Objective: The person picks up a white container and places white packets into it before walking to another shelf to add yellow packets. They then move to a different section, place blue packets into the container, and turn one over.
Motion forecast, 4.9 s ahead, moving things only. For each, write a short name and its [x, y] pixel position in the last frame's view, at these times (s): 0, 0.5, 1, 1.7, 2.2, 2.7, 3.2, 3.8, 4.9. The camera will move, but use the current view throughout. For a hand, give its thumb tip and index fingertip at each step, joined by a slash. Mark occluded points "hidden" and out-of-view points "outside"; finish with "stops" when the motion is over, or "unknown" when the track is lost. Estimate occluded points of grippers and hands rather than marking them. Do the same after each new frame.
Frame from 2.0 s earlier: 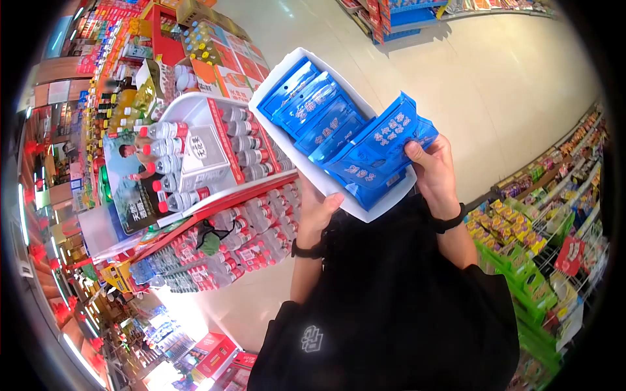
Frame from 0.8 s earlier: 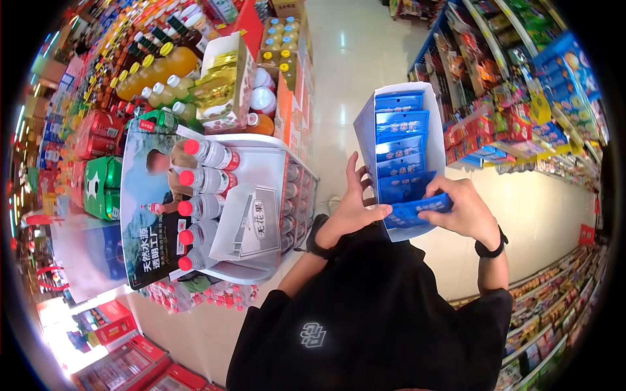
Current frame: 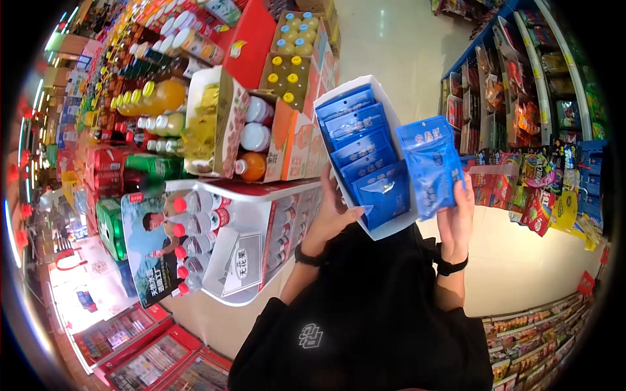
white cardboard container of packets: [366, 156] [409, 120] [385, 57] [340, 16] [338, 9] [322, 21] [320, 31] [312, 28] [307, 32]
blue snack packet: [431, 166] [465, 107] [432, 34] outside outside outside outside outside outside
left hand: [366, 209]/[328, 158] [414, 167]/[375, 134] [391, 88]/[355, 76] [344, 34]/[325, 36] [344, 27]/[327, 31] [326, 46]/[313, 46] [316, 63]/[315, 58] [308, 67]/[310, 59] [305, 70]/[304, 64]
right hand: [458, 182]/[458, 170] [484, 128]/[496, 118] [452, 57]/[451, 46] outside outside outside [407, 3]/outside outside outside

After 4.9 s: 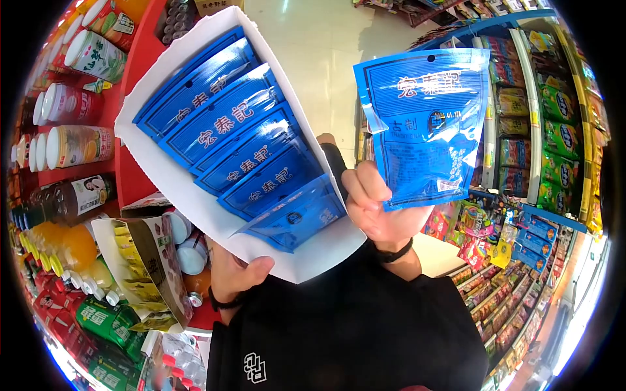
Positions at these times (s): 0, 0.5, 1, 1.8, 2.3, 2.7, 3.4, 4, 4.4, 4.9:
white cardboard container of packets: [240, 149] [252, 151] [262, 152] [271, 142] [275, 140] [284, 141] [283, 140] [281, 138] [271, 135] [285, 127]
blue snack packet: [425, 127] [433, 139] [439, 149] [345, 165] [355, 160] [346, 151] [325, 147] [326, 141] [400, 135] [310, 182]
left hand: [268, 261]/[244, 208] [278, 263]/[251, 202] [285, 261]/[257, 202] [293, 242]/[229, 173] [297, 237]/[236, 172] [298, 234]/[237, 169] [289, 224]/[230, 162] [284, 220]/[232, 162] [277, 222]/[240, 164] [296, 230]/[242, 163]
right hand: [451, 163]/[378, 158] [461, 169]/[401, 199] [456, 179]/[397, 182] [375, 239]/[403, 158] [370, 239]/[410, 163] [353, 226]/[398, 163] [387, 171]/[370, 137] [375, 156]/[376, 116] [410, 194]/[411, 147] [319, 259]/[310, 227]

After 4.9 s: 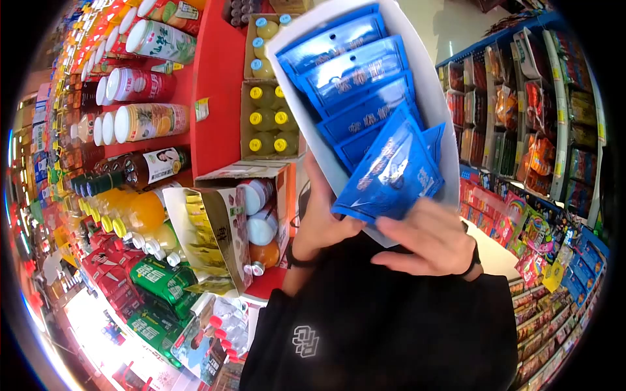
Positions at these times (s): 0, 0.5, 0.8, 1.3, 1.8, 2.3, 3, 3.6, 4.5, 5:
white cardboard container of packets: [367, 112] [381, 136] [400, 142] [406, 141] [402, 130] [394, 126] [405, 122] [435, 125] [423, 126] [416, 129]
blue snack packet: [389, 171] [409, 178] [422, 181] [426, 179] [425, 168] [418, 164] [424, 162] [450, 162] [446, 189] [429, 210]
left hand: [370, 216]/[322, 144] [371, 211]/[340, 147] [382, 213]/[355, 151] [387, 210]/[361, 151] [385, 198]/[368, 149] [366, 196]/[354, 149] [374, 191]/[360, 148] [407, 190]/[388, 144] [396, 224]/[385, 162] [403, 216]/[365, 140]
right hand: [387, 248]/[384, 216] [428, 186]/[454, 118] [434, 181]/[461, 113] [438, 180]/[465, 117] [434, 168]/[457, 104] [446, 152]/[451, 99] [471, 138]/[461, 96] [533, 174]/[484, 110] [504, 236]/[484, 139] [483, 186]/[492, 183]

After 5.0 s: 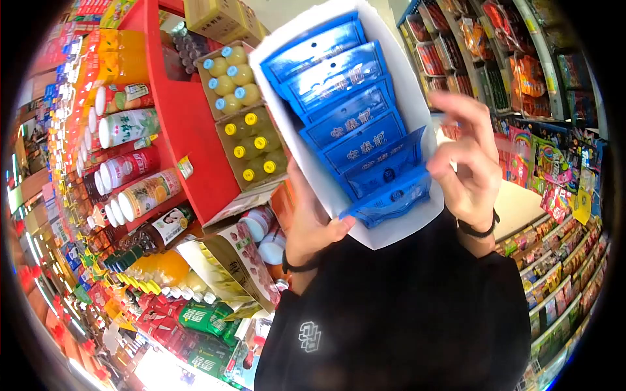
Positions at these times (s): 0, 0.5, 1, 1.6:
white cardboard container of packets: [347, 122] [327, 127] [326, 128] [307, 16]
blue snack packet: [390, 198] [454, 198] [363, 171] [348, 37]
left hand: [354, 219]/[309, 152] [332, 217]/[295, 152] [333, 213]/[287, 148] [317, 56]/[276, 52]
right hand: [425, 164]/[434, 157] [563, 164]/[503, 110] [394, 151]/[338, 48] outside

